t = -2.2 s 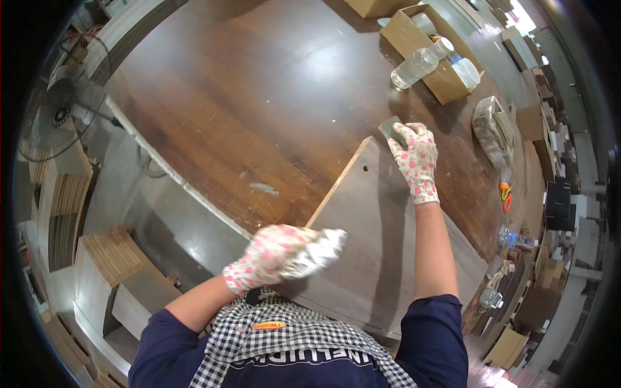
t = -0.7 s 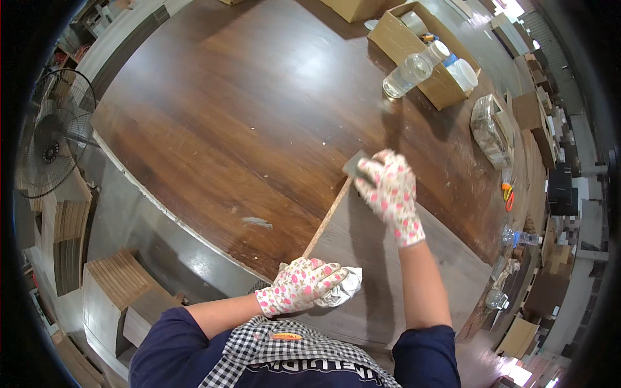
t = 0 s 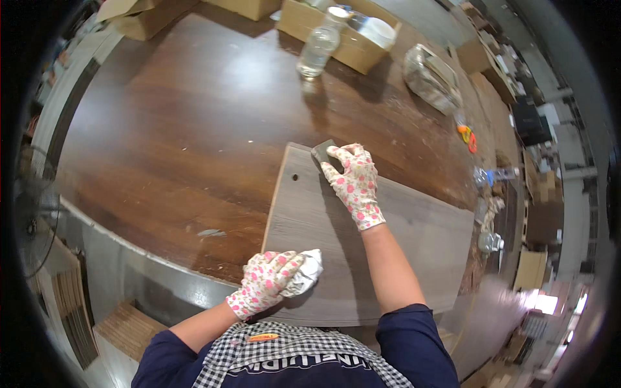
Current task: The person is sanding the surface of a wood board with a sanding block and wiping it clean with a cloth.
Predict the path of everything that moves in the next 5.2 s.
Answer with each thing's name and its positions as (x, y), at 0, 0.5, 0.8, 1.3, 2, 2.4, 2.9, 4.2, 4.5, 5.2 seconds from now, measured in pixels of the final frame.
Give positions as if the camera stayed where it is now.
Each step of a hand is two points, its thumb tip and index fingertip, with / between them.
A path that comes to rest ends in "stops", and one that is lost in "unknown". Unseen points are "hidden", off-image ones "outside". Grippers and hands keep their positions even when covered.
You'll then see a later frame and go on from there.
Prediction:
dark sanding block: (326, 153) (389, 179) (459, 207) (465, 208) (339, 162) (446, 219) (459, 259) (471, 284) (471, 290) (470, 214)
stained white cloth: (304, 273) (293, 254) (345, 249) (370, 249) (335, 273) (385, 221) (452, 219) (435, 218) (443, 273) (356, 274)
left hand: (292, 284)/(301, 259) (281, 272)/(291, 238) (339, 268)/(345, 233) (366, 260)/(374, 235) (378, 268)/(380, 242) (387, 233)/(395, 205) (453, 229)/(462, 213) (435, 243)/(446, 224) (439, 294)/(451, 284) (358, 299)/(366, 272)
right hand: (331, 167)/(338, 153) (391, 188)/(395, 180) (455, 209)/(459, 205) (463, 215)/(467, 209) (340, 173)/(347, 162) (439, 231)/(447, 222) (458, 267)/(467, 260) (476, 292)/(473, 276) (475, 299)/(472, 280) (468, 219)/(473, 211)

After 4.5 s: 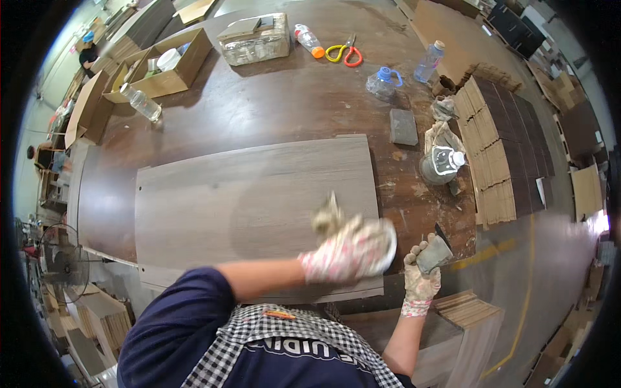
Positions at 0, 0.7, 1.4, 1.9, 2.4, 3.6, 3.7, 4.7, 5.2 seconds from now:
dark sanding block: (434, 254) (378, 137) (400, 118) (410, 122) (410, 122) hidden hidden hidden hidden
stained white cloth: (364, 238) (225, 255) (157, 266) (213, 270) (147, 261) (184, 352) (194, 368) outside (284, 381)
gray wood board with drilled holes: (254, 218) (254, 218) (262, 229) (253, 217) (254, 212) (216, 251) (201, 264) (222, 373) (227, 365)
left hand: (368, 270)/(389, 251) (244, 282)/(238, 251) (169, 270)/(154, 256) (224, 283)/(213, 264) (152, 267)/(147, 262) (178, 351)/(186, 343) (188, 367)/(195, 360) outside outside/(294, 385)
right hand: (439, 271)/(433, 236) (376, 145)/(384, 131) (401, 123)/(414, 110) (365, 207)/(378, 183) (390, 211)/(411, 200) (201, 169)/(207, 158) (175, 185)/(181, 174) (151, 356)/(154, 343) (166, 362)/(166, 350)

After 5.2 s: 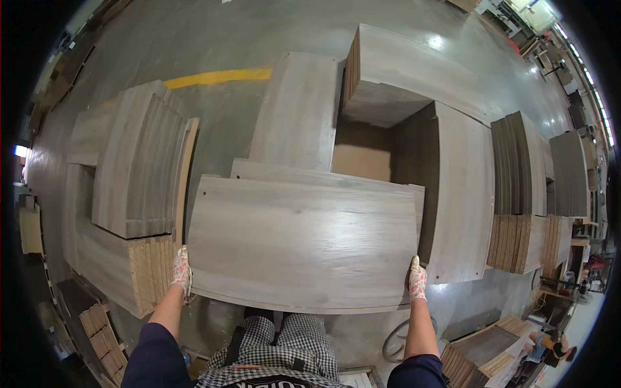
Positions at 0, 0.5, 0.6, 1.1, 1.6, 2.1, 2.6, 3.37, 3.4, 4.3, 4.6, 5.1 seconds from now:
stained white cloth: (186, 276) (189, 280) (188, 278) (188, 263) (199, 250) (205, 249) (206, 246) (194, 241) (195, 241) (235, 280) (245, 277) (271, 319)
gray wood board with drilled holes: (304, 245) (300, 238) (301, 237) (309, 237) (319, 229) (324, 226) (323, 228) (342, 231) (346, 233) (368, 258) (357, 263) (357, 263)
left hand: (181, 248)/(185, 251) (187, 249)/(189, 256) (185, 250)/(187, 255) (194, 237)/(189, 237) (206, 225)/(202, 225) (212, 221)/(208, 223) (213, 219)/(209, 220) (205, 212)/(202, 213) (205, 213)/(202, 215) (256, 279)/(244, 274) (268, 280)/(255, 265) (294, 339)/(289, 329)
right hand: (414, 256)/(406, 271) (401, 264)/(404, 266) (403, 277)/(408, 275) (376, 293)/(369, 292) (386, 287)/(378, 287) (390, 283)/(382, 286) (395, 280)/(387, 281) (388, 272)/(378, 276) (387, 270)/(378, 276) (382, 252)/(372, 263) (340, 301)/(336, 296) (267, 366)/(269, 359)

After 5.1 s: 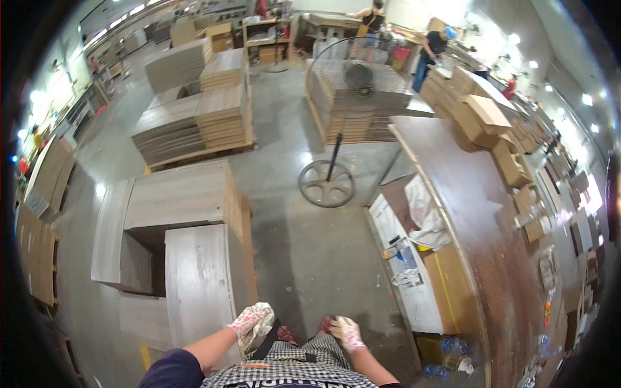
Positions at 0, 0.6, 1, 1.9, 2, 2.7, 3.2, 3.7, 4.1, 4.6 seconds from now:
stained white cloth: (258, 328) (430, 365) outside (524, 364) (524, 364) hidden hidden hidden hidden hidden
left hand: (266, 309)/(269, 312) (422, 372)/(431, 347) outside outside outside outside outside outside outside outside
right hand: (338, 318)/(336, 316) (429, 367)/(434, 356) outside outside outside outside outside outside outside outside

